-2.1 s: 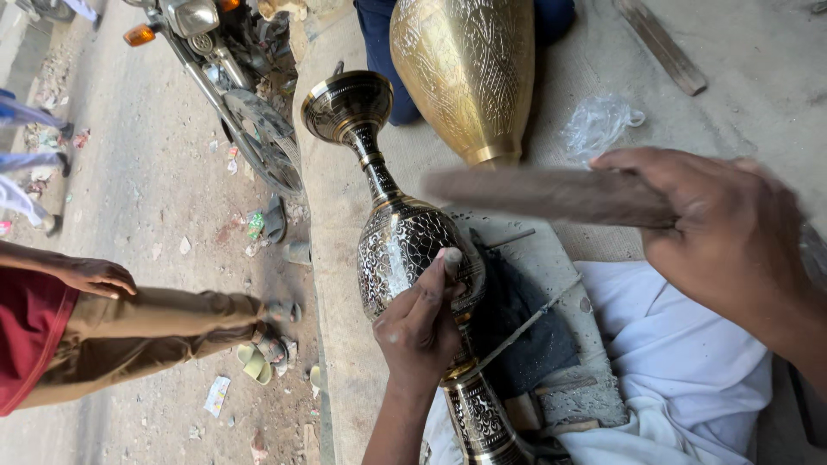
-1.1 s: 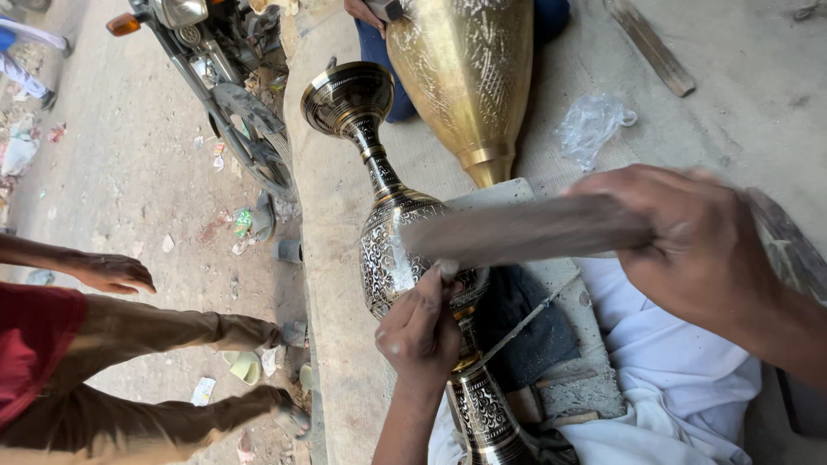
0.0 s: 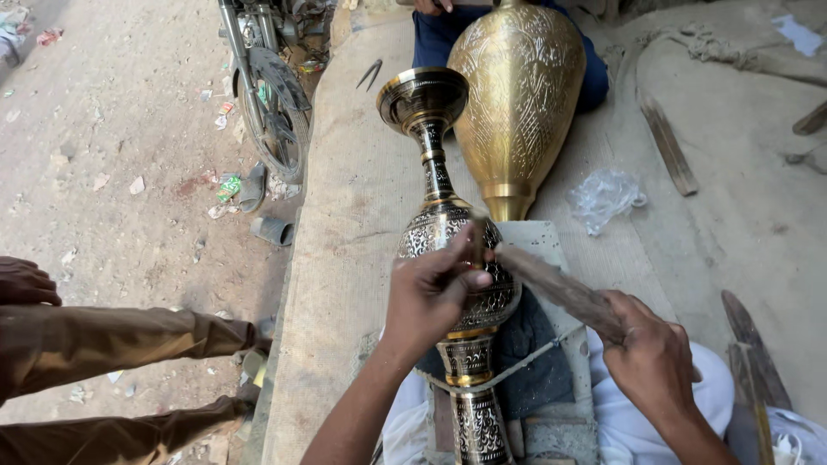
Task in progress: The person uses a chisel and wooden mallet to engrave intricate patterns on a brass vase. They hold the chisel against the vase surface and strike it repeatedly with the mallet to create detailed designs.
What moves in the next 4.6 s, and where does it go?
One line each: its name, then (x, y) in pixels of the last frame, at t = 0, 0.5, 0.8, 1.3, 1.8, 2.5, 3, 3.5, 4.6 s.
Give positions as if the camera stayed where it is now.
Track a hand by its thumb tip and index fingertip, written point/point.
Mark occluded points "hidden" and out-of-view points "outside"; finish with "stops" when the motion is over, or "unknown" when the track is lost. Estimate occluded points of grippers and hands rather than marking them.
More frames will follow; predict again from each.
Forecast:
flat wooden mallet stick: (588, 307) (629, 236) (617, 220) (598, 172) (649, 142) (587, 195) (593, 173) (599, 205) (610, 203)
small metal chisel: (477, 245) (520, 253) (499, 260) (460, 259) (495, 244) (456, 277) (465, 253) (487, 248) (469, 250)
left hand: (482, 275)/(478, 227) (489, 282)/(523, 255) (472, 289)/(498, 244) (457, 290)/(450, 247) (474, 274)/(500, 243) (452, 295)/(449, 259) (460, 283)/(462, 243) (473, 272)/(493, 247) (463, 277)/(475, 247)
right hand: (596, 327)/(603, 295) (610, 279)/(619, 246) (644, 253)/(628, 214) (645, 207)/(613, 185) (638, 235)/(631, 192) (656, 228)/(625, 209) (655, 216)/(619, 204) (649, 236)/(624, 198) (666, 212)/(635, 204)

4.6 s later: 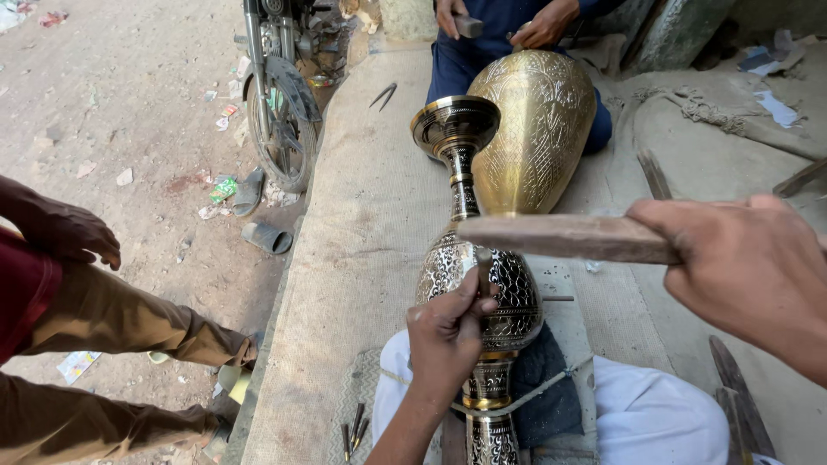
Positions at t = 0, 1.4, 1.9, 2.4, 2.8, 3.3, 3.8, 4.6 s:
flat wooden mallet stick: (620, 240) (614, 245) (601, 205) (570, 216) (616, 265) (675, 340) (618, 403) (620, 390)
small metal chisel: (483, 274) (455, 298) (475, 285) (461, 302) (454, 308) (335, 353) (382, 393) (360, 379)
left hand: (475, 300)/(491, 271) (468, 310)/(457, 280) (469, 307)/(473, 272) (460, 318)/(455, 278) (462, 313)/(449, 283) (353, 365)/(338, 344) (389, 414)/(394, 393) (373, 386)/(373, 376)
right hand: (674, 254)/(644, 244) (660, 250)/(616, 227) (643, 251)/(605, 209) (640, 249)/(601, 219) (680, 275)/(643, 252) (653, 380)/(669, 365) (590, 418)/(605, 400) (599, 416)/(609, 401)

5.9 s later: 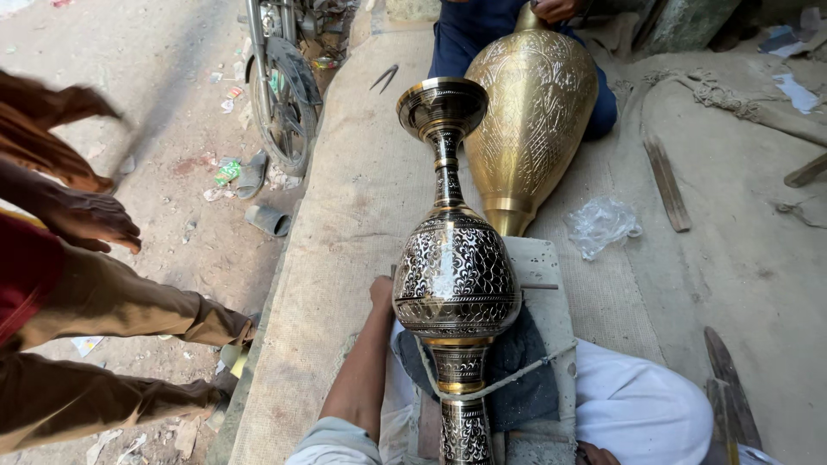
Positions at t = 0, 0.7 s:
thin pale rope: (483, 391) (426, 375)
left hand: (407, 264)/(396, 277) (388, 253)/(350, 276)
right hand: (560, 432)/(560, 418) (520, 410)/(515, 369)

